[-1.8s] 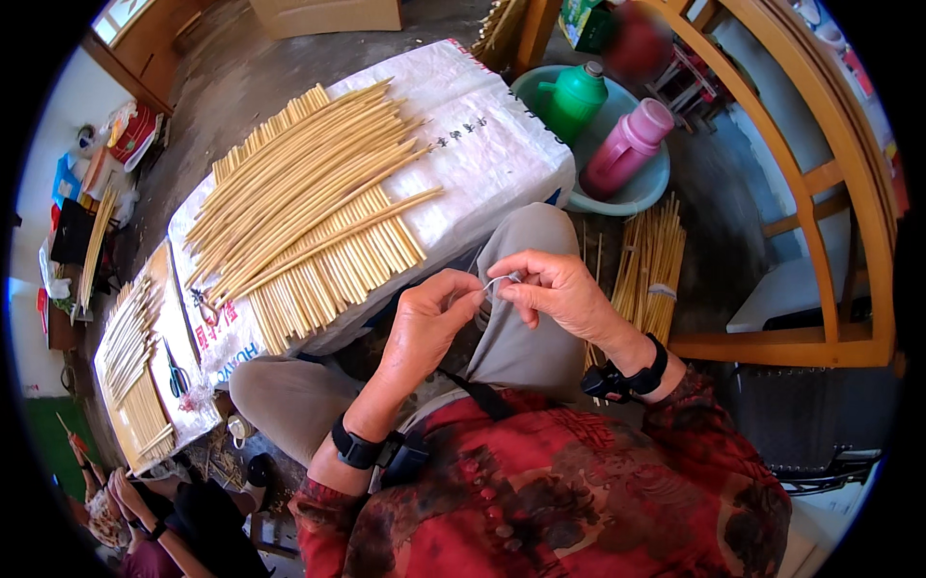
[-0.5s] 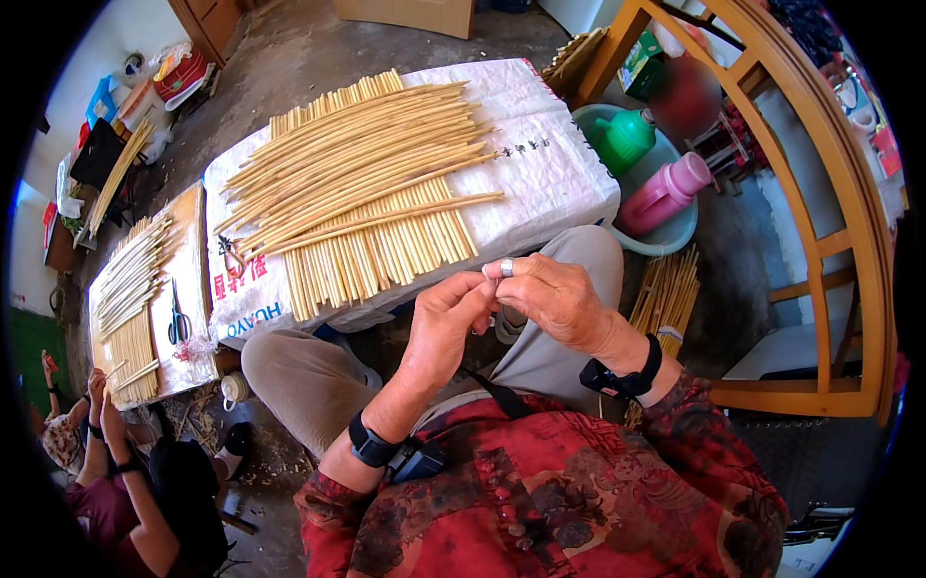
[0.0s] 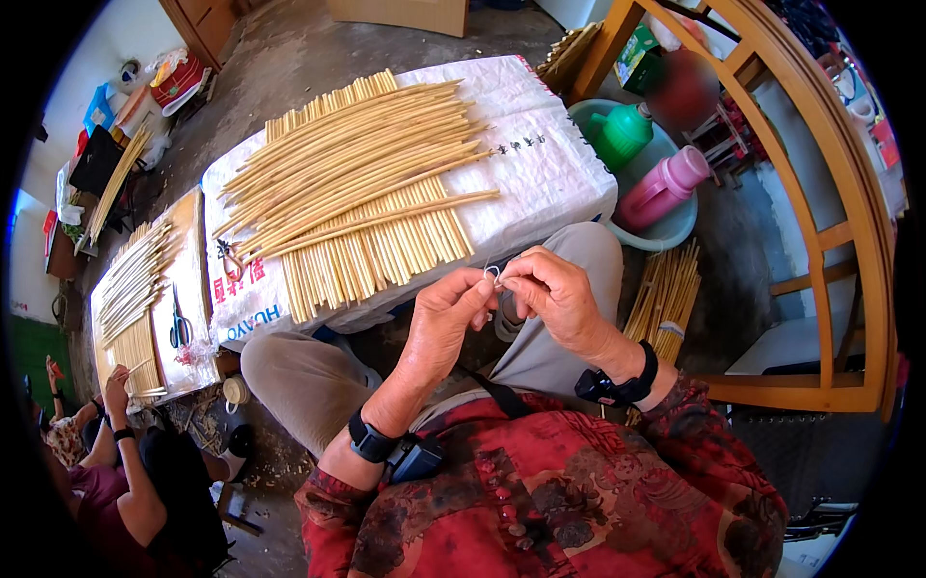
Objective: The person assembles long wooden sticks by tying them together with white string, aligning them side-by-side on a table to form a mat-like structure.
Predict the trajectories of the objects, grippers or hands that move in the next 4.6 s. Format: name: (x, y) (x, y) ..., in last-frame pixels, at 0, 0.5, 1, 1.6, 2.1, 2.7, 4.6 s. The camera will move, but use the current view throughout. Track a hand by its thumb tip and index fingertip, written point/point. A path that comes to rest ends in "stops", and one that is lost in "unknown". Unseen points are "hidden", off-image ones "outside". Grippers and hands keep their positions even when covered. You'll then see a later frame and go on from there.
right hand: (508, 285)/(508, 280) (500, 274)/(497, 279) (493, 270)/(489, 276) (502, 285)/(501, 275) (496, 283)/(498, 279) (492, 276)/(491, 276) (507, 266)/(503, 267)

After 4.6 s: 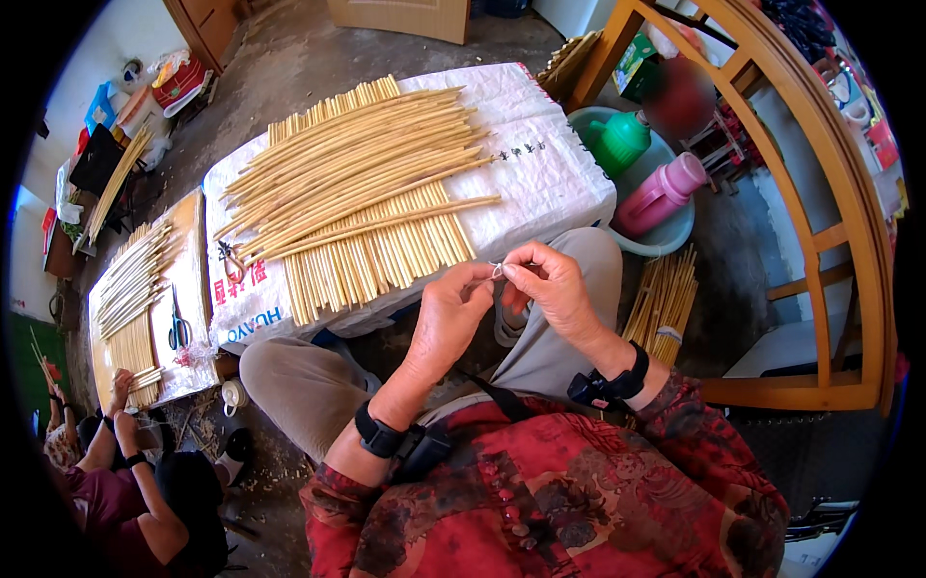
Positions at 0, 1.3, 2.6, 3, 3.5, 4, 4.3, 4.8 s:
white string: (498, 270) (496, 300) (510, 294) (505, 310) (543, 262) (471, 286) (421, 271) (408, 277)
left hand: (490, 282)/(492, 276) (496, 288)/(500, 299) (498, 300)/(502, 305) (472, 273)/(485, 276) (340, 235)/(346, 232) (346, 241)/(344, 222) (511, 269)/(512, 247) (485, 276)/(486, 271)
right hand: (509, 269)/(505, 270) (511, 289)/(505, 274) (534, 286)/(533, 283) (553, 302)/(549, 300) (689, 232)/(681, 233) (594, 249)/(587, 253) (528, 259)/(521, 262) (518, 262)/(504, 259)

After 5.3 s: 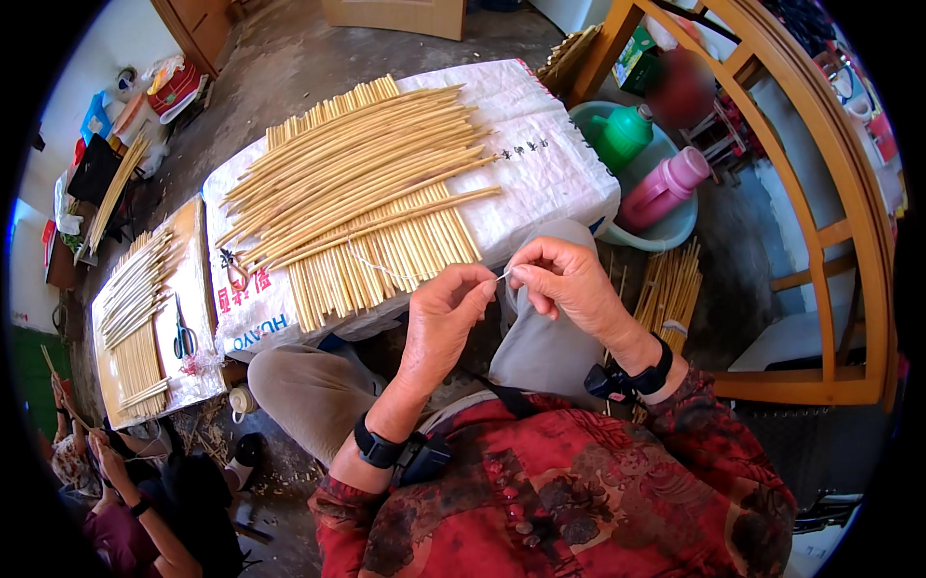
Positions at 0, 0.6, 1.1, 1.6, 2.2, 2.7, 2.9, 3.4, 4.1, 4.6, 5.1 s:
left hand: (493, 285)/(493, 282) (479, 278)/(482, 277) (468, 279)/(478, 276) (469, 280)/(475, 276) (479, 284)/(483, 283) (471, 279)/(477, 276) (477, 283)/(482, 277) (476, 281)/(481, 281) (488, 285)/(490, 282) (481, 281)/(484, 280) (475, 278)/(478, 275)
right hand: (519, 271)/(515, 273) (497, 276)/(496, 266) (491, 280)/(489, 268) (494, 284)/(490, 273) (498, 276)/(492, 277) (497, 281)/(491, 276) (499, 278)/(498, 274) (518, 256)/(514, 261) (507, 287)/(500, 279) (514, 280)/(513, 277) (514, 267)/(504, 254)

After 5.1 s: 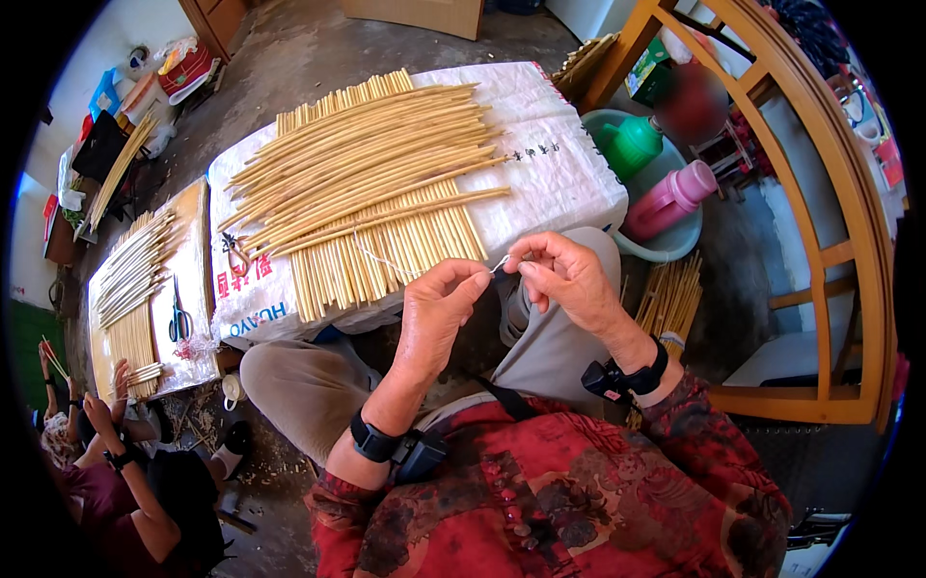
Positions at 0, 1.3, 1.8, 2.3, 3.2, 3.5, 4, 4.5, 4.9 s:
left hand: (483, 276)/(486, 274) (482, 275)/(483, 275) (472, 277)/(477, 277) (471, 273)/(476, 277) (475, 283)/(481, 286) stops
right hand: (523, 268)/(513, 254) (525, 249)/(518, 252) (489, 287)/(490, 275) (494, 285)/(493, 275) (490, 277)/(487, 272) (492, 285)/(487, 276) (483, 269)/(481, 272) (486, 261)/(484, 266) (488, 262)/(483, 267)

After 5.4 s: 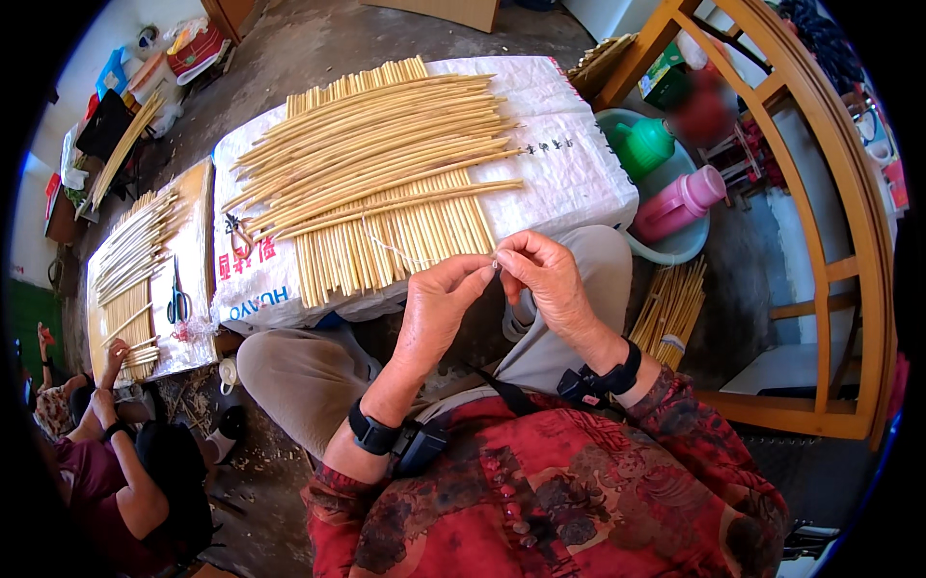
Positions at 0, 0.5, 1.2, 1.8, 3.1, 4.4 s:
white string: (411, 259) (415, 260) (417, 261) (418, 264) (481, 259) (444, 275)
left hand: (487, 272)/(491, 269) (484, 278)/(492, 267) (483, 286)/(491, 265) (504, 274)/(508, 276) (525, 284)/(537, 292) (355, 236)/(349, 243)
right hand: (505, 252)/(499, 256) (507, 249)/(501, 254) (506, 246)/(502, 249) (513, 256)/(508, 259) (561, 262)/(554, 271) (524, 300)/(518, 290)

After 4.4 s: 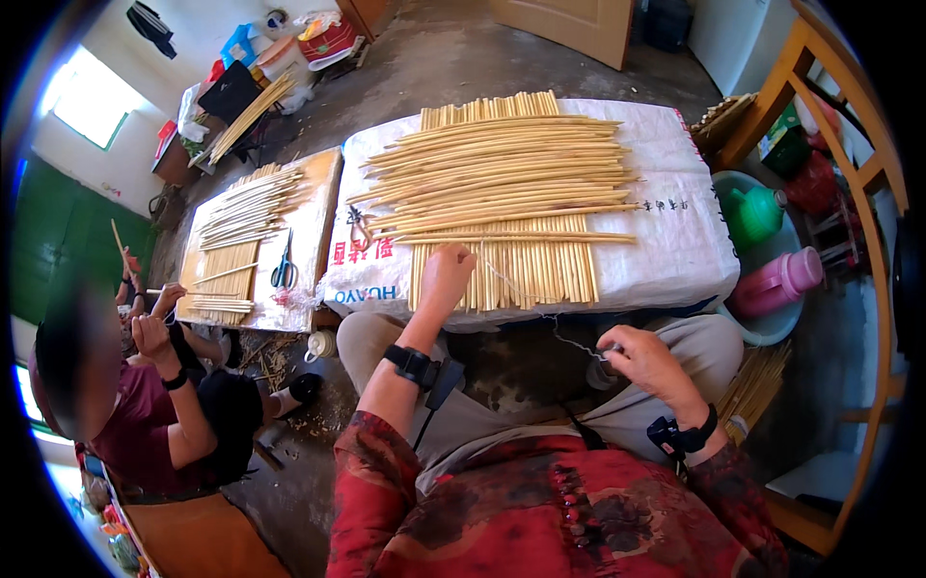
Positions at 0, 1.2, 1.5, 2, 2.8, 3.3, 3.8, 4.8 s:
white string: (544, 315) (535, 324) (766, 239) (659, 208) stops
pair of long wooden sticks: (502, 237) (502, 237) (516, 235) (514, 242) (577, 272) (556, 263) (518, 254) (507, 252)
left hand: (471, 256)/(464, 261) (548, 333)/(553, 339) (480, 251)/(481, 230) (482, 246)/(485, 242) (514, 299)/(510, 309) (465, 270)/(470, 265) (457, 236)/(479, 236) (420, 241)/(432, 243)
right hand: (610, 354)/(607, 344) (567, 300)/(555, 305) (818, 183)/(811, 172) (675, 212)/(675, 213) (574, 276)/(566, 262) (602, 262)/(591, 258) (577, 257)/(567, 251) (611, 242)/(594, 240)

